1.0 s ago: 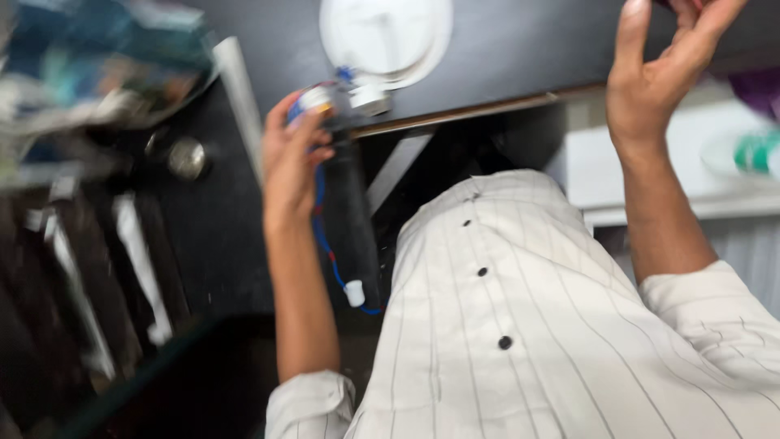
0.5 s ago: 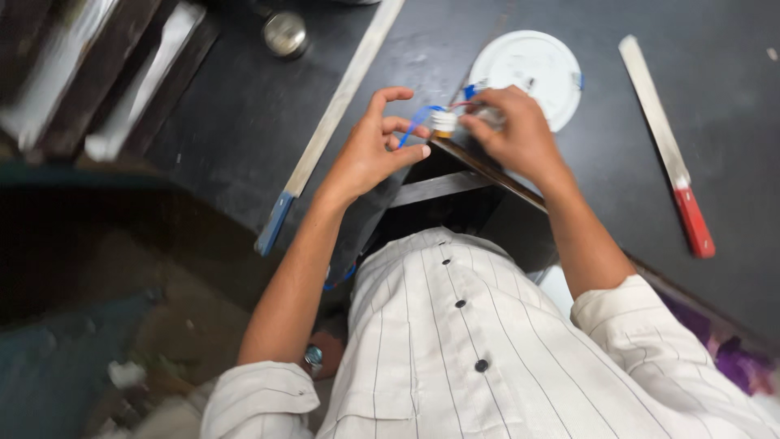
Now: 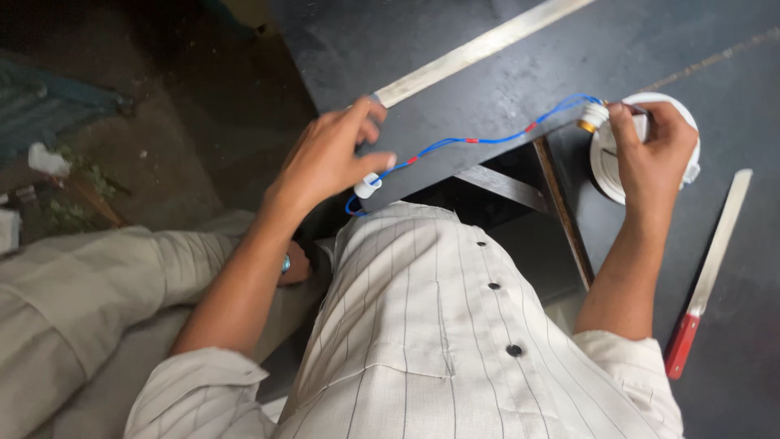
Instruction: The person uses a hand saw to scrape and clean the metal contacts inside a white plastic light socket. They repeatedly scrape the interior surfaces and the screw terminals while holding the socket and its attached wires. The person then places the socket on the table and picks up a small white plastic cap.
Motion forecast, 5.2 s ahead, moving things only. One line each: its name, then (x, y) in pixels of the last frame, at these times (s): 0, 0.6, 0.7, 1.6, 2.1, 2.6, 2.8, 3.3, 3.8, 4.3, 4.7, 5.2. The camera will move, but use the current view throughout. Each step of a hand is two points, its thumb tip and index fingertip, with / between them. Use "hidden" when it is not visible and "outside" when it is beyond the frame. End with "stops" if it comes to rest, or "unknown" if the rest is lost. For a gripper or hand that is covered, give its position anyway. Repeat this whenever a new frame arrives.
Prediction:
white light socket with brass end: (592, 117) (566, 89) (566, 89) (566, 89) (566, 89) (566, 89) (566, 89) (566, 89) (570, 102) (571, 106) (563, 100) (543, 121)
small white plastic cap: (367, 185) (377, 155) (381, 152) (510, 96) (466, 105) (524, 85) (512, 81) (500, 85) (507, 92) (511, 90) (521, 96) (517, 109)
blue wire with red tape bands: (469, 141) (447, 102) (446, 93) (398, 130) (438, 112) (453, 99) (489, 86) (466, 86) (469, 94) (483, 99) (486, 104) (382, 105)
left hand: (391, 170)/(383, 123) (384, 171)/(373, 155) (388, 167)/(377, 150) (343, 152)/(347, 150) (445, 124)/(438, 107) (429, 102)/(427, 91) (493, 99)/(491, 70) (494, 101)/(496, 76) (502, 104)/(507, 83) (507, 106)/(514, 87) (516, 112)/(524, 90) (517, 121)/(528, 102)
right hand: (616, 115)/(621, 114) (590, 126)/(620, 100) (576, 132)/(614, 88) (500, 113)/(515, 80) (467, 124)/(473, 98) (516, 109)/(529, 84) (505, 103)/(522, 72) (514, 124)/(546, 78) (553, 142)/(554, 116) (566, 162)/(561, 127) (563, 152)/(555, 122) (519, 137)/(543, 130)

